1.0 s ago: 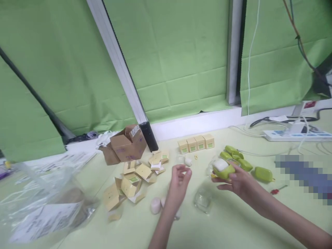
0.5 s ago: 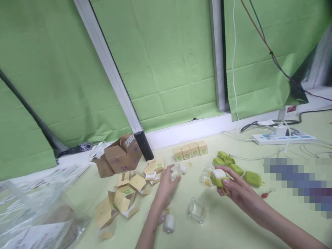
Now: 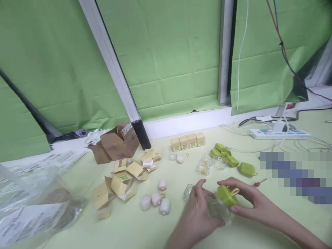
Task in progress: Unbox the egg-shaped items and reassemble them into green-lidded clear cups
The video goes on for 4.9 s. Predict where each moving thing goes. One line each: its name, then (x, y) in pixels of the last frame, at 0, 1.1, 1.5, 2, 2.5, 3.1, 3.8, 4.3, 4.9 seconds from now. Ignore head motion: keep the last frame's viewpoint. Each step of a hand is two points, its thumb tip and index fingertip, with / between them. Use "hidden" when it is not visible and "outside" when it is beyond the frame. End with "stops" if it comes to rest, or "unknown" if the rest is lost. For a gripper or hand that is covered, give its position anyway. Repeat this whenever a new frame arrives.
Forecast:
green lid: (227, 196) (223, 208) (223, 212) (223, 201) (222, 192) hidden hidden hidden hidden
clear plastic cup: (219, 210) (213, 212) (212, 214) hidden hidden hidden hidden hidden hidden
yellow carton with green label: (151, 156) (151, 156) (151, 156) (151, 157) (169, 147) (207, 188) (206, 185) (187, 172) (192, 175)
left hand: (223, 228)/(205, 183) (228, 228)/(206, 184) (232, 239)/(208, 186) (155, 152)/(151, 149) (169, 151)/(155, 138) (210, 200)/(199, 172) (206, 187)/(208, 173) (188, 174)/(185, 165) (193, 175)/(190, 165)
right hand: (229, 207)/(218, 185) (225, 217)/(210, 193) (224, 222)/(208, 199) unknown

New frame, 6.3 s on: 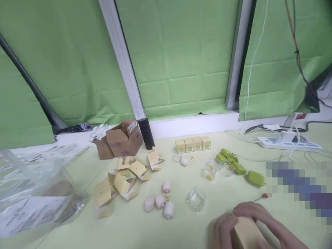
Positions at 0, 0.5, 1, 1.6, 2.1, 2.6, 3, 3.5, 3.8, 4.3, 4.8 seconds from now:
yellow carton with green label: (248, 234) (223, 138) (216, 143) stops
clear plastic cup: (197, 199) (197, 199) (197, 199) (209, 203) stops
small yellow ring pin: (192, 158) (192, 158) (192, 158) hidden hidden (226, 166) (254, 151) (233, 160) (216, 182) hidden hidden
green lid: (227, 154) (227, 154) (227, 154) (227, 154) (227, 154) (227, 154) (230, 156) (213, 155) (208, 182) (212, 193) (214, 187)
right hand: (247, 231)/(239, 215) (217, 134)/(217, 131) (207, 189)/(193, 174) (212, 201)/(208, 197) (217, 185)/(211, 179) (228, 166)/(228, 168) (260, 148)/(257, 148) (235, 163)/(230, 159) (221, 185)/(217, 184) (220, 191)/(220, 200) (220, 188)/(218, 192)

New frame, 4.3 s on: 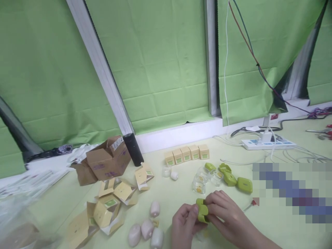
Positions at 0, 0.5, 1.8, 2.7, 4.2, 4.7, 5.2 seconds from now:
green lid: (202, 211) (204, 204) (211, 221) (166, 192) hidden (193, 209) (193, 211)
pink egg-shaped item: (155, 208) (155, 208) (155, 208) hidden (202, 225) (202, 224) (204, 222)
left hand: (197, 206)/(199, 215) (197, 205)/(202, 206) (198, 216)/(194, 220) (155, 191)/(160, 182) (190, 211)/(199, 205) (191, 210)/(200, 204) (194, 213)/(203, 206)
right hand: (208, 208)/(209, 220) (208, 205)/(206, 211) (206, 230)/(202, 210) (166, 187)/(164, 179) (199, 226)/(185, 215) (199, 226)/(187, 223) (201, 228)/(188, 223)

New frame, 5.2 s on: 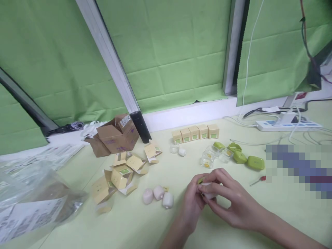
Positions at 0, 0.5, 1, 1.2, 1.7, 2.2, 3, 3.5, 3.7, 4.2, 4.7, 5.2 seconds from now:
green lid: (200, 181) (202, 181) (207, 181) (227, 165) (214, 190) (212, 191) (212, 194) (212, 196) (218, 176) hidden hidden hidden
pink egg-shaped item: (209, 190) (209, 190) (207, 190) (218, 166) hidden hidden hidden hidden hidden hidden hidden hidden
yellow carton with green label: (151, 151) (151, 151) (151, 151) (151, 151) (151, 151) (151, 151) (150, 149) (170, 143) (199, 170) (220, 193) (202, 180) (202, 179)
left hand: (203, 183)/(211, 178) (199, 182)/(211, 176) (196, 179)/(203, 174) (221, 208)/(202, 177) (219, 209)/(201, 178) (218, 209)/(201, 178) (167, 147)/(161, 140) (170, 141)/(164, 134) (200, 170)/(187, 156) (220, 195)/(209, 173) (199, 174)/(204, 167) (199, 175)/(203, 167)
right hand: (210, 195)/(199, 190) (209, 193)/(198, 188) (213, 199)/(205, 177) (218, 175)/(215, 161) (214, 200)/(201, 183) (213, 205)/(199, 184) (214, 205)/(201, 188) (216, 208)/(202, 190) (214, 181)/(210, 169) (220, 171)/(212, 171) (222, 190)/(213, 166) (216, 209)/(203, 196)

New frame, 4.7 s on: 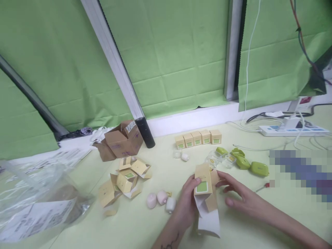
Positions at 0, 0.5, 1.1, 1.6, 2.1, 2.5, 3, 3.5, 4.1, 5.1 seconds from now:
yellow carton with green label: (205, 185) (204, 184) (209, 186) (214, 186) (221, 195) (222, 197) (170, 144) stops
green lid: (243, 163) (243, 163) (243, 163) (243, 163) (243, 163) (243, 163) (243, 163) (243, 163) (239, 158) (213, 189)
left hand: (201, 179)/(206, 172) (202, 180)/(206, 172) (208, 183)/(210, 175) (217, 198)/(208, 180) (225, 214)/(212, 185) (226, 214)/(212, 185) (175, 148)/(166, 139) unknown
right hand: (224, 195)/(216, 171) (220, 215)/(206, 201) (221, 207)/(218, 206) (224, 203)/(222, 179) (221, 179)/(216, 183) (219, 181)/(217, 183) (222, 178)/(217, 177) (217, 187)/(214, 185) (244, 165)/(237, 155) (252, 165)/(252, 163)

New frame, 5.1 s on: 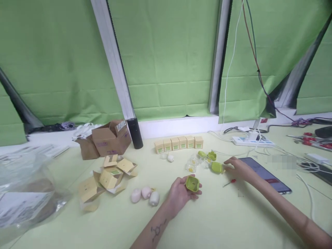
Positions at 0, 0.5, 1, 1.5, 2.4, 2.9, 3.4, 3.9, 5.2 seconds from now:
green lid: (192, 184) (193, 183) (194, 183) (192, 177) (194, 178) (195, 181) (197, 179) (197, 184) (187, 183)
small yellow ring pin: (224, 171) (224, 169) (227, 164) (204, 167) (199, 180) hidden hidden hidden hidden
white egg-shaped item: (170, 158) (170, 158) (170, 158) (170, 158) (170, 158) (170, 158) (170, 158) (170, 158) (189, 173)
left hand: (188, 180)/(195, 177) (188, 179)/(194, 179) (189, 180)/(194, 179) (186, 177)/(191, 177) (191, 177)/(196, 181) (193, 180)/(193, 187) (194, 180)/(195, 185) (194, 190)/(189, 188) (184, 177)/(189, 177)
right hand: (225, 168)/(225, 166) (222, 171)/(221, 168) (221, 165)/(222, 164) (202, 166)/(201, 168) (198, 181)/(196, 180) (199, 181)/(197, 186) (198, 179)/(198, 185) (195, 193)/(191, 180) (189, 174)/(185, 166)

